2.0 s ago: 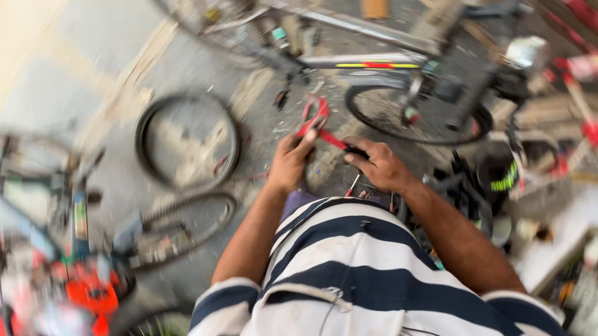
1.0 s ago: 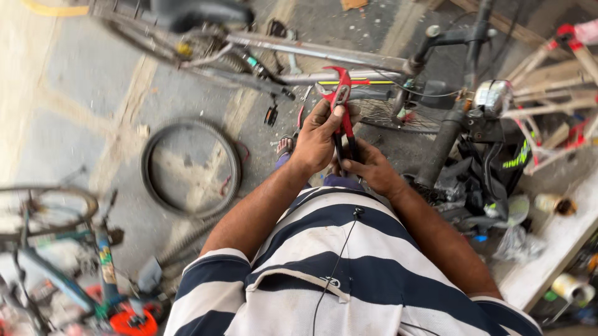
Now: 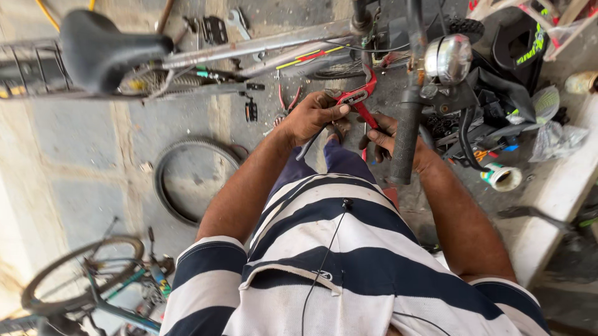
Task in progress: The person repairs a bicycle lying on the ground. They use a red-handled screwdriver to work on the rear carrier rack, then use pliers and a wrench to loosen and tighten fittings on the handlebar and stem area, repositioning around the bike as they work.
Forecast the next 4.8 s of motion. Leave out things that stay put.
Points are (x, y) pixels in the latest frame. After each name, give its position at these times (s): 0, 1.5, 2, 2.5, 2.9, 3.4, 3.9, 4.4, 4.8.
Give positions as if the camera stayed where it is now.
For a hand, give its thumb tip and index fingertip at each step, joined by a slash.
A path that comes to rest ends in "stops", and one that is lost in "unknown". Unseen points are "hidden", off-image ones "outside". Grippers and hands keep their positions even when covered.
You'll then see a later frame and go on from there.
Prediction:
red adjustable pliers with black grips: (356, 104) (368, 63) (367, 68) (359, 86) (356, 87) (373, 68) (374, 79) (368, 71) (368, 57)
left hand: (347, 108)/(355, 107) (418, 133)/(404, 88) (348, 84)/(340, 69) (347, 92)/(354, 91) (349, 91)/(355, 83) (365, 87)/(356, 70) (357, 83)/(364, 78) (365, 82)/(368, 70) (362, 68)/(363, 56)
right hand: (369, 133)/(359, 118) (379, 100)/(369, 93) (364, 118)/(350, 103) (375, 109)/(365, 104) (356, 127)/(352, 125) (364, 117)/(359, 92) (381, 108)/(374, 103) (363, 113)/(355, 107) (372, 88)/(356, 83)

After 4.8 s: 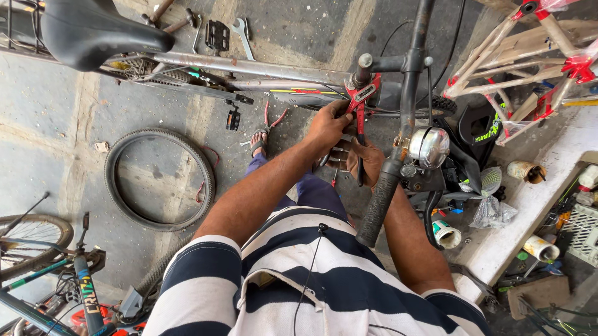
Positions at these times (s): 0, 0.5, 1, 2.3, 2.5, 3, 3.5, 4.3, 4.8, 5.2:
red adjustable pliers with black grips: (359, 107) (359, 108) (361, 107) (347, 110) (357, 110) (361, 110) (357, 110) (365, 108) stops
left hand: (351, 115)/(354, 104) (385, 176)/(377, 156) (405, 201)/(385, 164) (430, 201)/(405, 176) (424, 204)/(401, 177) (399, 211)/(383, 172) (396, 208)/(384, 181) (397, 210)/(393, 163) (392, 207)/(396, 162) (384, 207)/(382, 160)
right hand: (356, 137)/(343, 127) (361, 137)/(342, 141) (360, 133)/(341, 146) (323, 131)/(317, 142) (352, 139)/(334, 140) (363, 135)/(339, 148) (339, 140)/(332, 149) (364, 135)/(343, 137) stops

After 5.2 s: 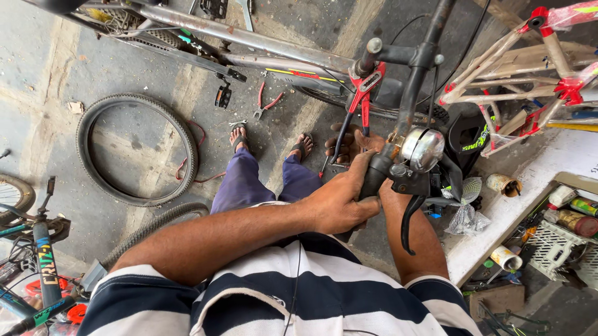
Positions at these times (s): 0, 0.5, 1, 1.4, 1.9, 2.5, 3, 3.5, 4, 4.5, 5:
red adjustable pliers with black grips: (363, 97) (366, 96) (351, 95) (364, 96) (359, 96) (357, 96) (364, 96) (415, 43) (415, 39) (402, 45) (400, 46)
silver bicycle with black saddle and bell: (254, 47) (256, 46) (260, 46) (263, 44) (260, 44) (257, 45) (255, 46) (303, 3) (299, 1) (292, 10) (305, 7)
left hand: (375, 204)/(378, 154) (374, 204)/(378, 156) (403, 196)/(389, 153) (397, 197)/(381, 151) (395, 197)/(383, 152) (395, 196)/(382, 150) (406, 189)/(392, 147) (461, 137)/(439, 98) (462, 136)/(442, 107) (465, 131)/(446, 92) (458, 143)/(439, 103)
right hand: (359, 131)/(335, 128) (361, 131)/(339, 136) (324, 120)/(319, 131) (344, 126)/(333, 139) (339, 122)/(328, 133) (336, 119)/(320, 126) (358, 119)/(339, 129) (393, 84)/(376, 98) (390, 79)/(372, 93) (379, 76)/(365, 87) (373, 85)/(361, 92)

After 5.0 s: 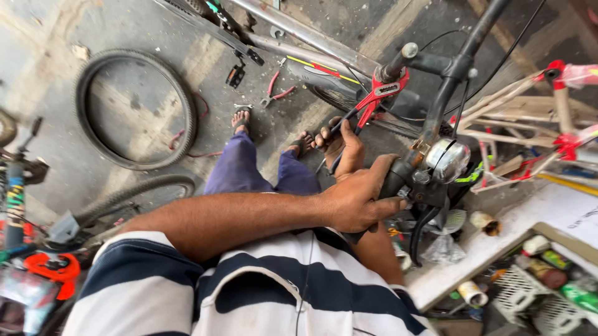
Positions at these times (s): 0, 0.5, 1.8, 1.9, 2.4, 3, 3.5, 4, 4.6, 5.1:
red adjustable pliers with black grips: (371, 102) (320, 133) (304, 161) (306, 162) (280, 150) (235, 156) (245, 110) (247, 106) stops
large flat silver double-ended wrench: (277, 7) (277, 7) (277, 7) (277, 7) (277, 7) hidden hidden hidden (255, 107) (124, 125)
silver bicycle with black saddle and bell: (294, 33) (231, 57) (234, 52) (229, 52) (238, 53) (377, 83) stops
left hand: (393, 210)/(392, 166) (325, 241)/(332, 198) (348, 243)/(343, 199) (309, 229)/(319, 191) (344, 239)/(354, 187) (200, 163)/(203, 159) (203, 171)/(202, 169) (200, 169)/(203, 170) (226, 165)/(224, 166) (163, 122)/(179, 118)
right hand: (348, 124)/(335, 127) (312, 151)/(298, 151) (305, 183)/(294, 179) (314, 183)/(306, 176) (285, 180)/(286, 175) (256, 183)/(263, 184) (271, 128)/(276, 111) (288, 62)/(294, 59) (271, 125)/(275, 128) (184, 161)/(187, 162)

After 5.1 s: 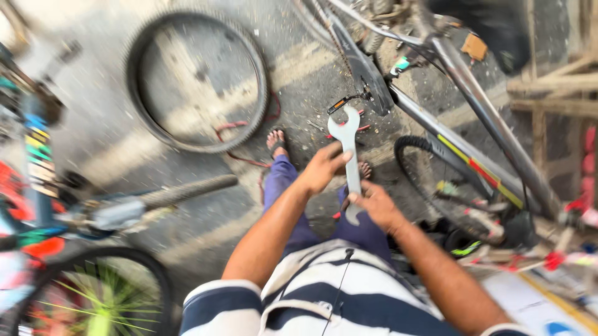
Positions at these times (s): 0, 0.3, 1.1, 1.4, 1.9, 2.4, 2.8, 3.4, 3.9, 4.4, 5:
large flat silver double-ended wrench: (350, 163) (377, 130) (443, 246) (496, 222) (493, 223) (538, 242) (544, 241) (485, 211) (544, 246) (538, 240) (518, 239)
silver bicycle with black saddle and bell: (458, 107) (458, 107) (458, 107) (458, 107) (583, 167) (582, 165) (582, 162) (581, 162) (577, 160) (578, 159) (562, 156)
left hand: (349, 155)/(356, 151) (376, 113)/(383, 112) (494, 244)/(474, 232) outside/(562, 279) outside/(562, 280) outside/(560, 280) outside/(564, 283) outside/(574, 283) outside/(578, 289) outside/(574, 287) (540, 318)/(555, 263)
right hand: (352, 196)/(346, 194) (402, 180)/(402, 148) (431, 221)/(426, 220) (493, 209)/(485, 208) (496, 209)/(487, 209) (543, 227)/(521, 228) (537, 225)/(524, 231) (500, 200)/(484, 198) (545, 225)/(525, 233) (533, 218)/(518, 230) (510, 237)/(497, 235)

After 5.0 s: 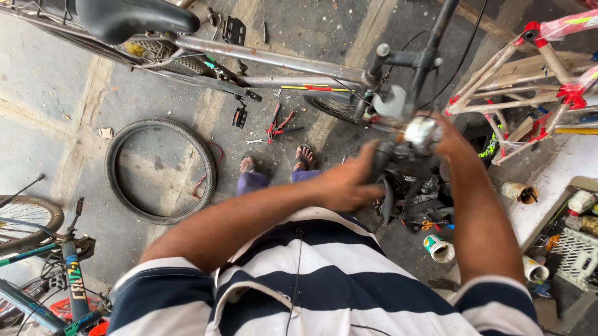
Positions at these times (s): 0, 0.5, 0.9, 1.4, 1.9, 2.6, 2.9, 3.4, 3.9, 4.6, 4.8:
large flat silver double-ended wrench: (404, 126) (376, 172) (348, 154) (343, 125) (367, 129) (344, 160) (344, 151) (341, 124) (355, 126) (349, 156) (277, 177)
silver bicycle with black saddle and bell: (269, 65) (273, 66) (274, 66) (284, 63) (294, 58) (295, 56) (293, 60) (280, 62) (281, 64) (283, 82) (283, 82)
left hand: (384, 191)/(377, 136) (415, 189)/(400, 149) (417, 205)/(408, 150) (402, 202)/(396, 157) (390, 208)/(388, 149) (438, 179)/(423, 181) (368, 186)/(369, 179) (434, 177)/(422, 173) (434, 177)/(417, 172) (336, 152)/(321, 136) (288, 159)/(294, 164)
right hand: (413, 127)/(407, 133) (366, 181)/(363, 181) (346, 141)/(343, 141) (344, 108)/(342, 115) (354, 115)/(356, 119) (340, 145)/(336, 152) (351, 144)/(347, 147) (345, 107)/(342, 108) (352, 107)/(354, 113) (336, 150)/(340, 146) (290, 193)/(287, 177)

